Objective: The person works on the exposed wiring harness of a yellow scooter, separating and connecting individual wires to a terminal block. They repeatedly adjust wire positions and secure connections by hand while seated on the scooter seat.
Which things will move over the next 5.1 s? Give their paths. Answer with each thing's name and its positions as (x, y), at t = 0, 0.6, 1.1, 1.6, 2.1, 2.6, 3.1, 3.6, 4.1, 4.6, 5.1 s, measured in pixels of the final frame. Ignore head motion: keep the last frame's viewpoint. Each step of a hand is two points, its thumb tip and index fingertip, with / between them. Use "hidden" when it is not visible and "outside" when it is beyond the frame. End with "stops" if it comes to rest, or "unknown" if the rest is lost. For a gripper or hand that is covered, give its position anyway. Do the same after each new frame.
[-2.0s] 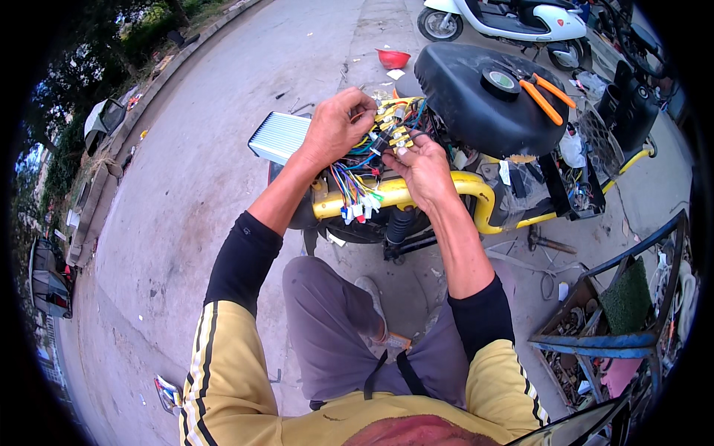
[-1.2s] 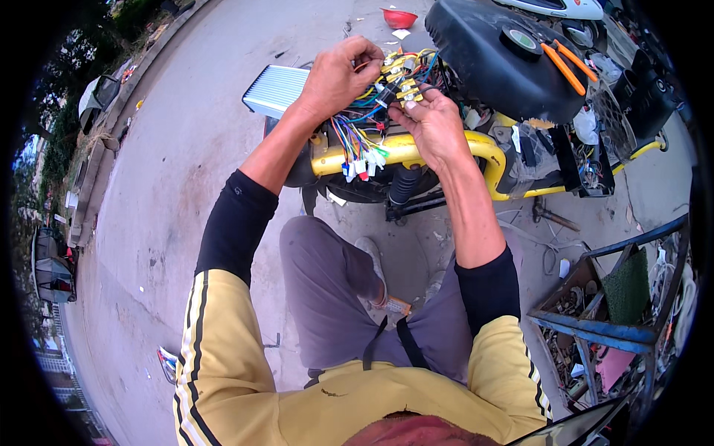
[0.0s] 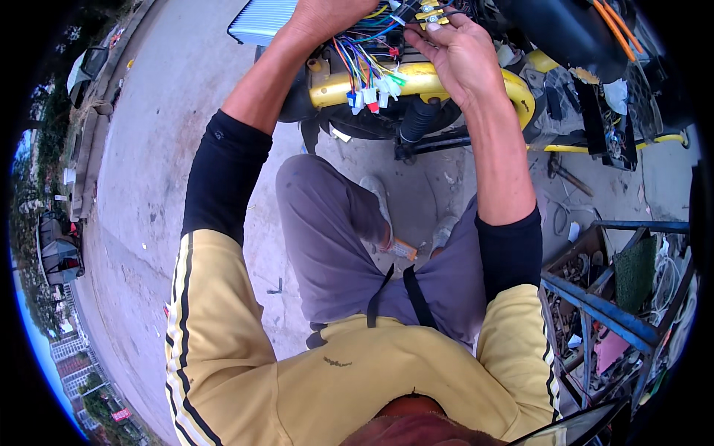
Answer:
yellow terminal block: (431, 11) (415, 4) (415, 4) (415, 3) (416, 4) (413, 5) (411, 2) (412, 4) stops
yellow wire with green tip: hidden outside (315, 29) (350, 36) (313, 79) (364, 57) (351, 50) (357, 39) (355, 24) (356, 26) (367, 18)
left hand: outside outside (341, 24)/(343, 13) (347, 40)/(351, 32) (331, 41)/(339, 33) (382, 50)/(366, 31) (367, 35)/(352, 35) (366, 29)/(359, 23) (353, 20)/(353, 12) (353, 21)/(353, 13) (373, 27)/(363, 18)
right hand: (423, 24)/(419, 8) (419, 25)/(415, 11) (421, 30)/(412, 12) (424, 33)/(409, 23) (432, 44)/(424, 33) (444, 13)/(427, 7) (440, 1)/(426, 3) (438, 9)/(426, 4) (395, 26)/(409, 6) stops

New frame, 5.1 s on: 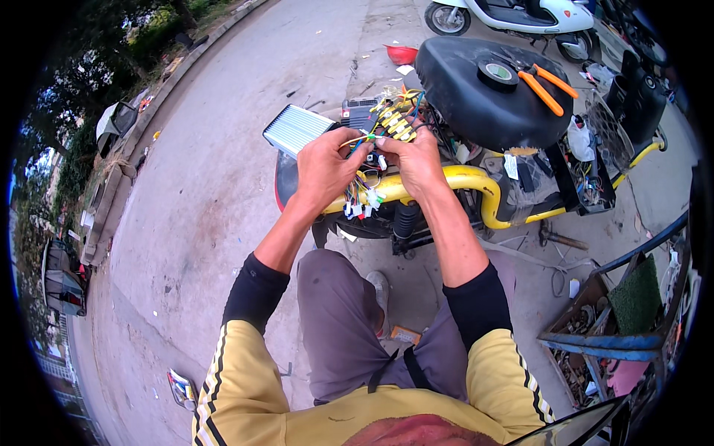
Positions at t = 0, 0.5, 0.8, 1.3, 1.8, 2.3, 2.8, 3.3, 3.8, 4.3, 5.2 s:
yellow wire with green tip: (358, 138) (356, 136) (357, 137) (357, 138) (360, 128) (371, 141) (366, 122) (373, 119) (373, 118) (375, 116) hidden
left hand: (362, 146)/(355, 138) (361, 147)/(355, 142) (360, 148)/(354, 142) (362, 149)/(356, 142) (370, 144)/(358, 131) (370, 141)/(361, 127) (383, 123)/(373, 117) (385, 122)/(380, 115) (381, 123)/(376, 117) (386, 107)/(389, 117) (384, 119)/(381, 117)
right hand: (377, 138)/(393, 116) (405, 118)/(395, 109) (402, 112)/(400, 105) (401, 110)/(397, 106) (404, 113)/(400, 102) (403, 112)/(399, 102) (403, 142)/(405, 129) (408, 115)/(394, 100) (413, 109)/(406, 95) (415, 105)/(405, 93) (414, 100)/(399, 94)

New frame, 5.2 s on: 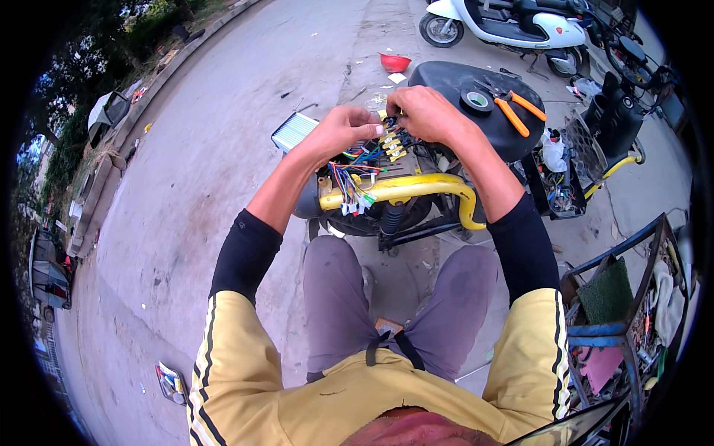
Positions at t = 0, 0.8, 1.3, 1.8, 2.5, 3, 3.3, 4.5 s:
orange wire with green tip: hidden (370, 168) (370, 168) (370, 168) (370, 168) (370, 168) (370, 168) (317, 150)
left hand: (380, 132)/(378, 129) (369, 151)/(363, 142) (371, 153)/(362, 140) (365, 155)/(360, 148) (365, 149)/(364, 148) (358, 149)/(362, 149) (353, 163)/(355, 150) (325, 152)/(332, 150)
right hand: (406, 117)/(394, 111) (396, 130)/(390, 125) (391, 137)/(386, 128) (393, 135)/(389, 127) (395, 129)/(389, 122) (390, 128)/(386, 122) (391, 126)/(387, 121) (399, 136)/(391, 132)

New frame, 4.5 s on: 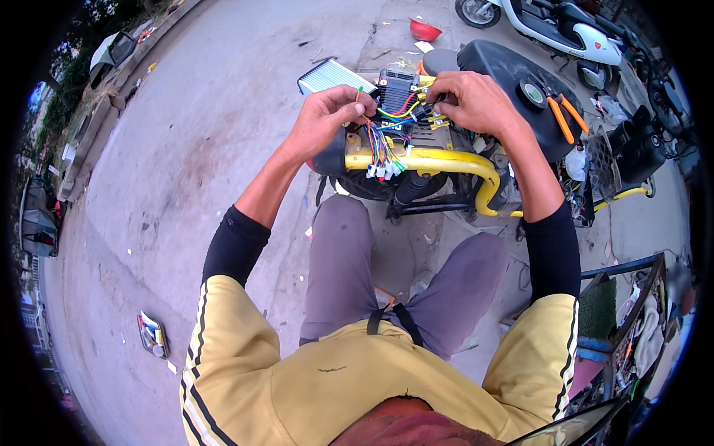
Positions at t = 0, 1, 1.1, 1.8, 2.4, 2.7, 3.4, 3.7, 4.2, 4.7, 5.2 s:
orange wire with green tip: (359, 103) (377, 79) (388, 73) (391, 73) (409, 85) (408, 87) (404, 91) stops
left hand: (362, 106)/(369, 106) (385, 79)/(387, 76) (395, 77)/(394, 72) (394, 78)/(392, 75) (405, 92)/(406, 86) stops
right hand: (443, 106)/(435, 101) (454, 146)/(466, 131) (448, 140)/(469, 122) (423, 142)/(462, 101) (418, 132)/(431, 106) stops

